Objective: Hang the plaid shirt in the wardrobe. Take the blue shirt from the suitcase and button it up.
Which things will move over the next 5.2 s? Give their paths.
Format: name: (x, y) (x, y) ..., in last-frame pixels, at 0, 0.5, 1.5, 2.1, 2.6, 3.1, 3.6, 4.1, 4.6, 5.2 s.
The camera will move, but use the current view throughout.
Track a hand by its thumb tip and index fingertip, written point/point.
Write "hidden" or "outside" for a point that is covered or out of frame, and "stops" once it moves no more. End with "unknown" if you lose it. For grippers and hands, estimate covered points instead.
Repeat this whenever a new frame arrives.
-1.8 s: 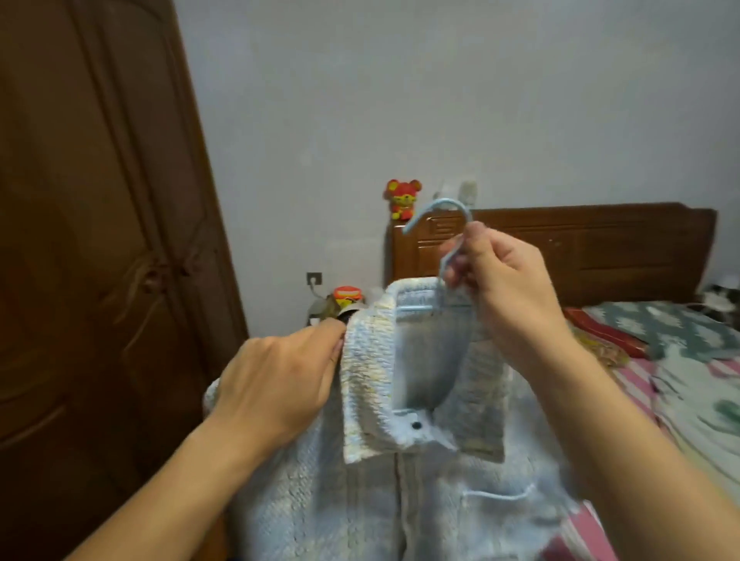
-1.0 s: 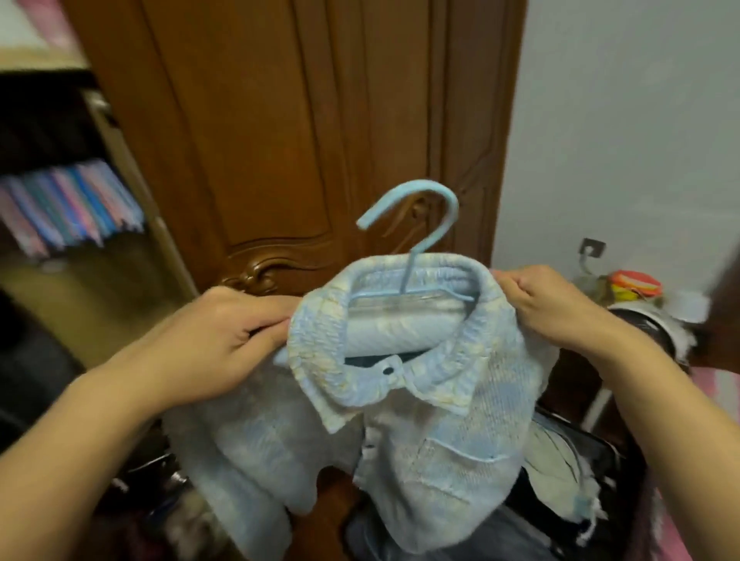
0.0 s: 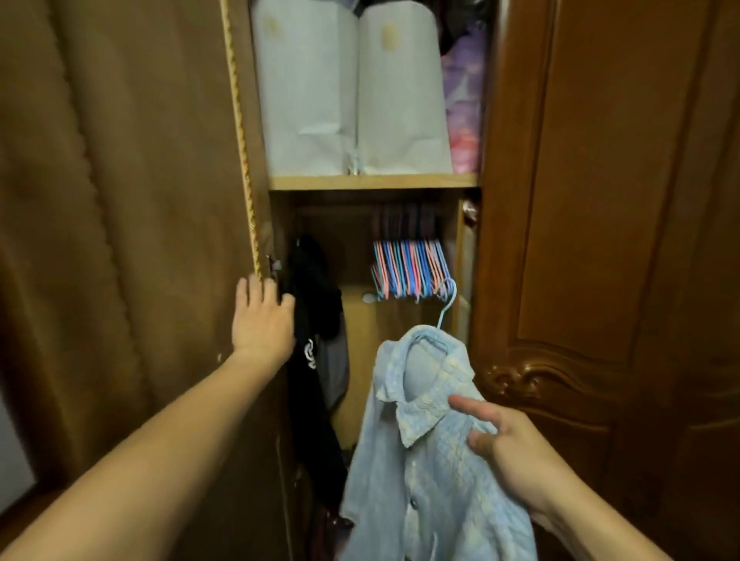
light blue plaid shirt: (428, 468) (369, 329) (325, 333) (323, 327) (323, 327) (323, 327) hidden hidden hidden hidden
pale blue hanger: (441, 322) (354, 211) (309, 221) (313, 220) (313, 220) hidden hidden hidden hidden hidden
turquoise wire hanger: hidden hidden hidden (378, 251) (351, 253) (403, 459) outside outside outside outside
left hand: (292, 325)/(287, 296) (276, 254)/(267, 232) (272, 265)/(264, 243) (268, 266)/(262, 246) (273, 268)/(264, 246) (366, 405)/(363, 389) outside outside outside outside
right hand: (471, 437)/(444, 403) (367, 283)/(360, 266) (285, 275)/(292, 268) (382, 266)/(382, 258) (363, 265)/(361, 262) (429, 524)/(428, 515) outside outside outside outside

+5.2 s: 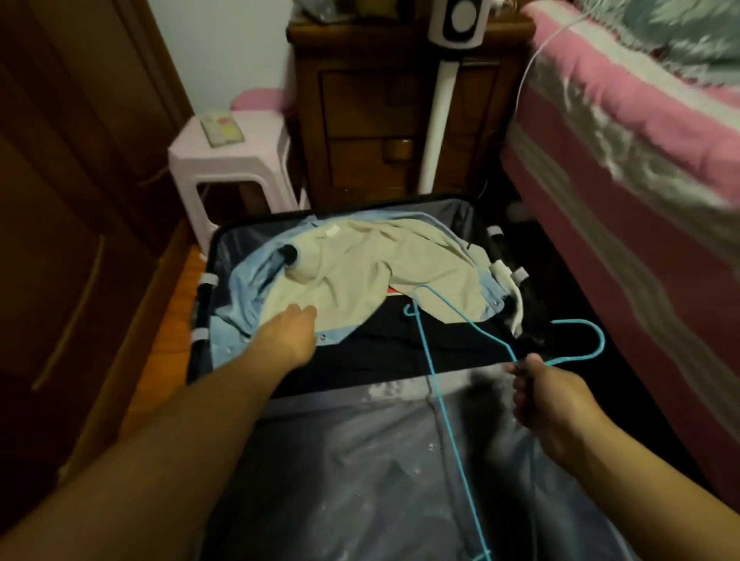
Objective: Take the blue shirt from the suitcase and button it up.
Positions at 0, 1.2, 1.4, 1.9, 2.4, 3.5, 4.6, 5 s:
turquoise wire hanger: (486, 387) (449, 401) (476, 405) (484, 414) (514, 365) outside hidden hidden
blue shirt with cream lining: (358, 278) (365, 365) (369, 372) (367, 382) (355, 441) (373, 456) hidden hidden
left hand: (309, 333)/(308, 319) (298, 340)/(280, 338) (325, 373)/(323, 379) (263, 402)/(329, 353) (379, 466)/(375, 462) (140, 279)/(183, 292) unknown
right hand: (529, 355)/(506, 366) (485, 336)/(459, 355) (517, 335)/(491, 356) (516, 338)/(492, 360) (555, 307)/(530, 328) outside unknown

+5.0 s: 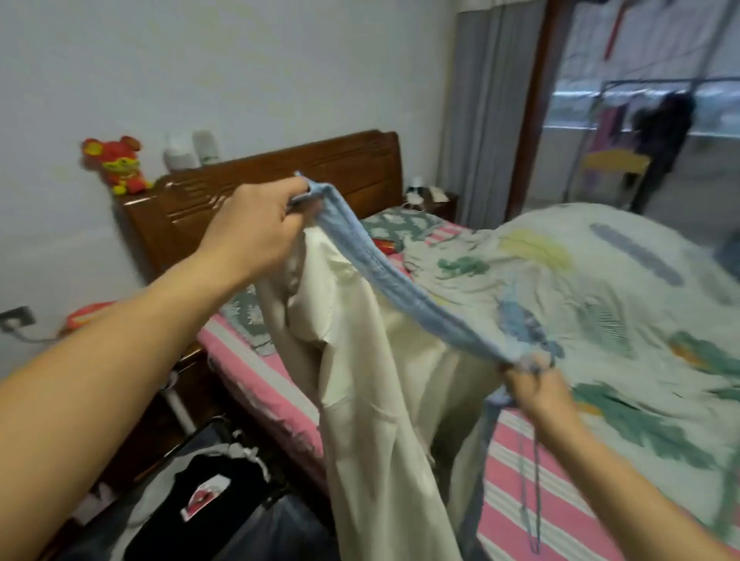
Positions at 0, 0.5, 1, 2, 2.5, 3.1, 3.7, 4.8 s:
turquoise wire hanger: (526, 411) outside outside (736, 540) (578, 498) (653, 421) (601, 395) (666, 159)
blue shirt with cream lining: (393, 387) (452, 390) (520, 438) (567, 486) (570, 478) (603, 468) (571, 409) (621, 300)
left hand: (318, 202)/(310, 213) (357, 244)/(358, 238) (450, 274)/(449, 274) (548, 376)/(540, 383) (595, 433)/(581, 424) (621, 396)/(605, 388) (602, 312)/(577, 313) (636, 159)/(621, 167)
right hand: (505, 359)/(502, 380) outside outside outside (602, 437)/(589, 431) (670, 371)/(655, 388) (641, 420)/(632, 409) (696, 282)/(684, 265)

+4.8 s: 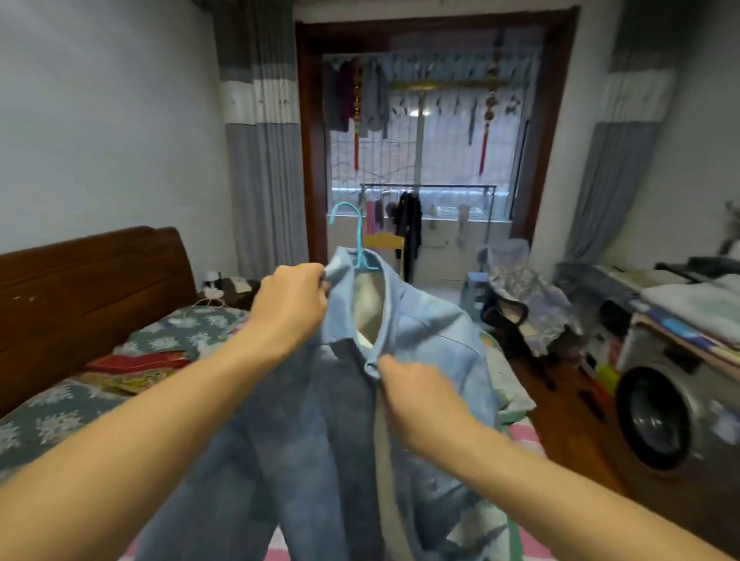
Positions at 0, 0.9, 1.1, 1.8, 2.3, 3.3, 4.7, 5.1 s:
turquoise wire hanger: (363, 270) (331, 303) (353, 315) (346, 391) (349, 323) (329, 455) stops
blue shirt with cream lining: (341, 434) (342, 460) (351, 481) outside (348, 469) outside outside outside
left hand: (324, 281)/(313, 291) (277, 302)/(284, 295) (308, 314)/(314, 304) (256, 441)/(219, 472) (302, 320)/(295, 319) outside outside outside
right hand: (396, 395)/(384, 379) (506, 327)/(501, 330) (410, 353)/(414, 356) (432, 391)/(450, 433) (386, 330)/(396, 315) outside outside outside

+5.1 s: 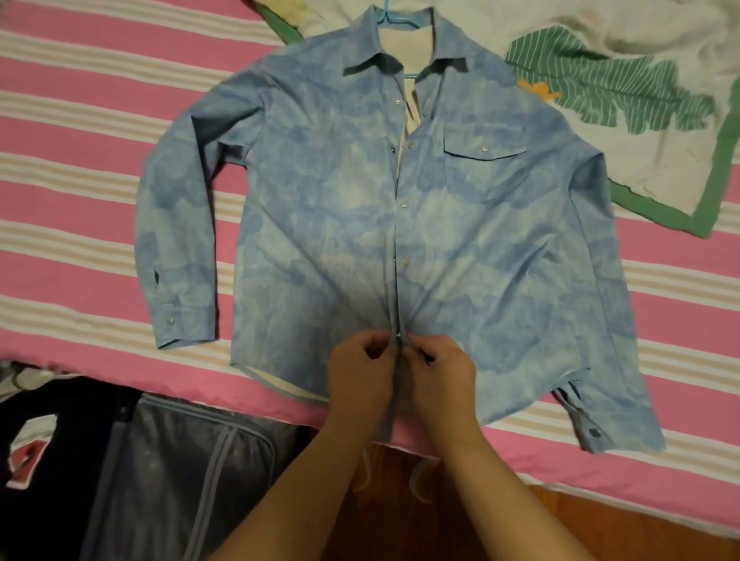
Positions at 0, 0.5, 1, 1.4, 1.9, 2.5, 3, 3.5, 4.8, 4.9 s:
blue shirt with cream lining: (399, 226) (401, 238) (397, 240) (402, 243) (403, 241) (401, 240) (400, 247) (406, 245) (400, 230) (401, 228)
left hand: (395, 342)/(402, 337) (382, 364)/(390, 364) (338, 333)/(331, 304) (406, 279)/(382, 277) (393, 283)/(393, 276) (393, 288)/(395, 278) (375, 241)/(381, 244) (380, 222)/(388, 238) (391, 232)/(394, 236) (375, 216)/(379, 218)
right hand: (409, 345)/(402, 339) (426, 393)/(421, 381) (394, 293)/(420, 275) (425, 290)/(429, 294) (411, 289)/(413, 289) (407, 289)/(398, 286) (421, 253)/(417, 258) (418, 236)/(411, 229) (408, 229)/(406, 219) (436, 215)/(432, 199)

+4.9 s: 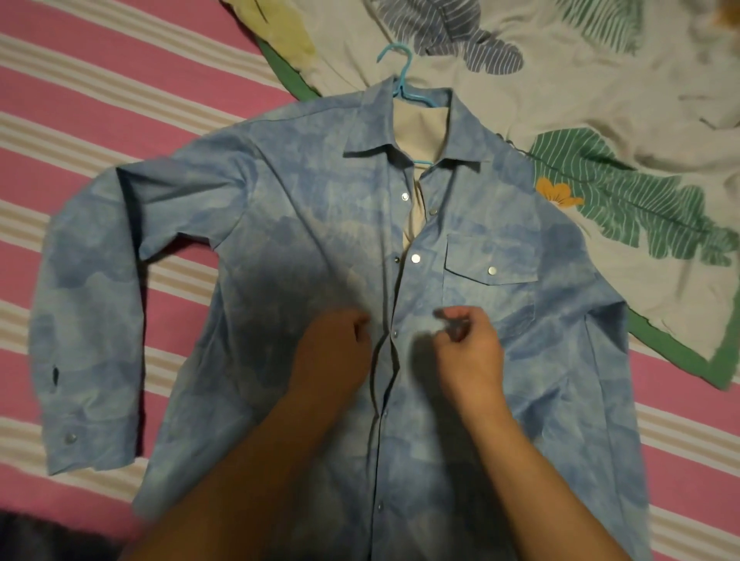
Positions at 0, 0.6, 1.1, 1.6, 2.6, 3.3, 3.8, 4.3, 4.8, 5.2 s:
blue shirt with cream lining: (393, 341) (396, 323) (394, 317) (392, 318) (406, 264) (401, 254) (402, 250) (399, 261) (409, 229) (412, 228)
left hand: (363, 324)/(368, 322) (379, 257)/(374, 274) (385, 260)/(391, 263) (382, 266)/(388, 275) (416, 104)/(400, 105) (425, 157)/(417, 157) (433, 173)/(422, 175) (386, 182)/(409, 168) (427, 93)/(418, 109) (433, 113)/(432, 126)
right hand: (437, 332)/(434, 313) (424, 275)/(434, 264) (401, 268)/(401, 258) (394, 273)/(393, 262) (473, 130)/(476, 125) (437, 177)/(439, 175) (432, 180)/(436, 184) (482, 191)/(468, 173) (435, 132)/(417, 123) (441, 122)/(444, 120)

